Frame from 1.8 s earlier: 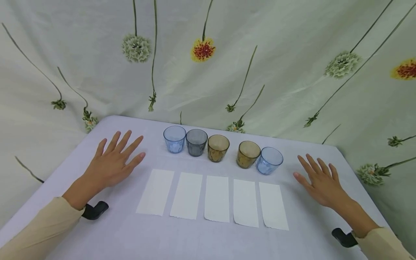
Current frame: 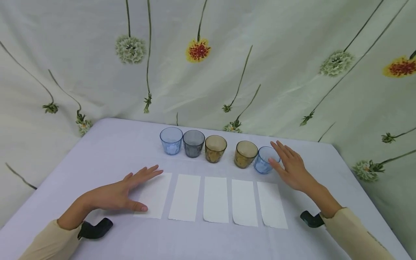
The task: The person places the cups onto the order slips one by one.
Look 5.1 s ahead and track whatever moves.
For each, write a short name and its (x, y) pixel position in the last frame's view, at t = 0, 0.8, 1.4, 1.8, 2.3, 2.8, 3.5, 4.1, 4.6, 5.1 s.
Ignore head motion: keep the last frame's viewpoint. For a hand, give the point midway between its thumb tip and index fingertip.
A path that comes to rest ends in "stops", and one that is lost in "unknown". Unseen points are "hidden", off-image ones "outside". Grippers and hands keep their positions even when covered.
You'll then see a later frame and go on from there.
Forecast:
light blue glass cup: (266, 160) (266, 160) (266, 161) (268, 162) (272, 165) (275, 171) (277, 181) (280, 186) (278, 190) (277, 191)
right hand: (261, 151) (255, 151) (253, 154) (254, 156) (257, 159) (258, 166) (259, 175) (262, 182) (260, 186) (259, 188)

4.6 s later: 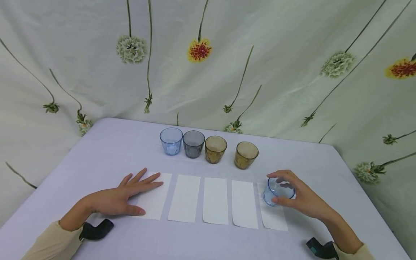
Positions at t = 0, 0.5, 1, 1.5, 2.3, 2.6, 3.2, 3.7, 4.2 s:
right hand: (260, 187) (260, 189) (260, 190) (260, 190) (262, 182) (261, 173) (253, 152) (241, 146) (235, 147)

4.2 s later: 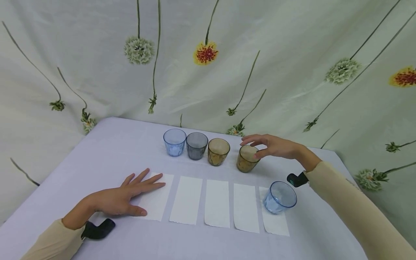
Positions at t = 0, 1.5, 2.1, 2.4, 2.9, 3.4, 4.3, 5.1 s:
amber glass cup: (248, 159) (248, 160) (250, 161) (251, 163) (253, 170) (253, 182) (251, 190) (250, 192)
right hand: (239, 150) (236, 157) (237, 159) (239, 161) (242, 167) (240, 179) (237, 189) (236, 190)

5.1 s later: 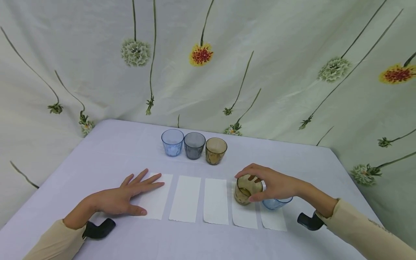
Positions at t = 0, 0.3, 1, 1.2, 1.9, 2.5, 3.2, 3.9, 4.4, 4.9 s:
right hand: (234, 188) (236, 185) (274, 171) (278, 177) (273, 187) stops

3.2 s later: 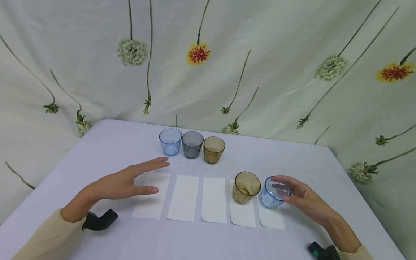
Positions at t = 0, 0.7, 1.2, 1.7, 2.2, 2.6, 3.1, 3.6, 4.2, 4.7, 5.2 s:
amber glass cup: (213, 150) (213, 150) (213, 150) (213, 150) (213, 150) (213, 150) (214, 150) (214, 150) (217, 150) (215, 155) (215, 163)
left hand: (156, 177) (195, 149) (210, 142) (212, 144) (212, 145) (212, 145) (212, 145) (212, 145) (215, 146) (213, 151) (216, 161)

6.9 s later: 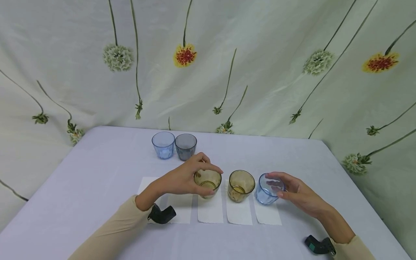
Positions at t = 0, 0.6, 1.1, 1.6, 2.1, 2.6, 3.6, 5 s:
left hand: (210, 184) (211, 185) (212, 184) (212, 184) (211, 184) (211, 184) (201, 161) (181, 138)

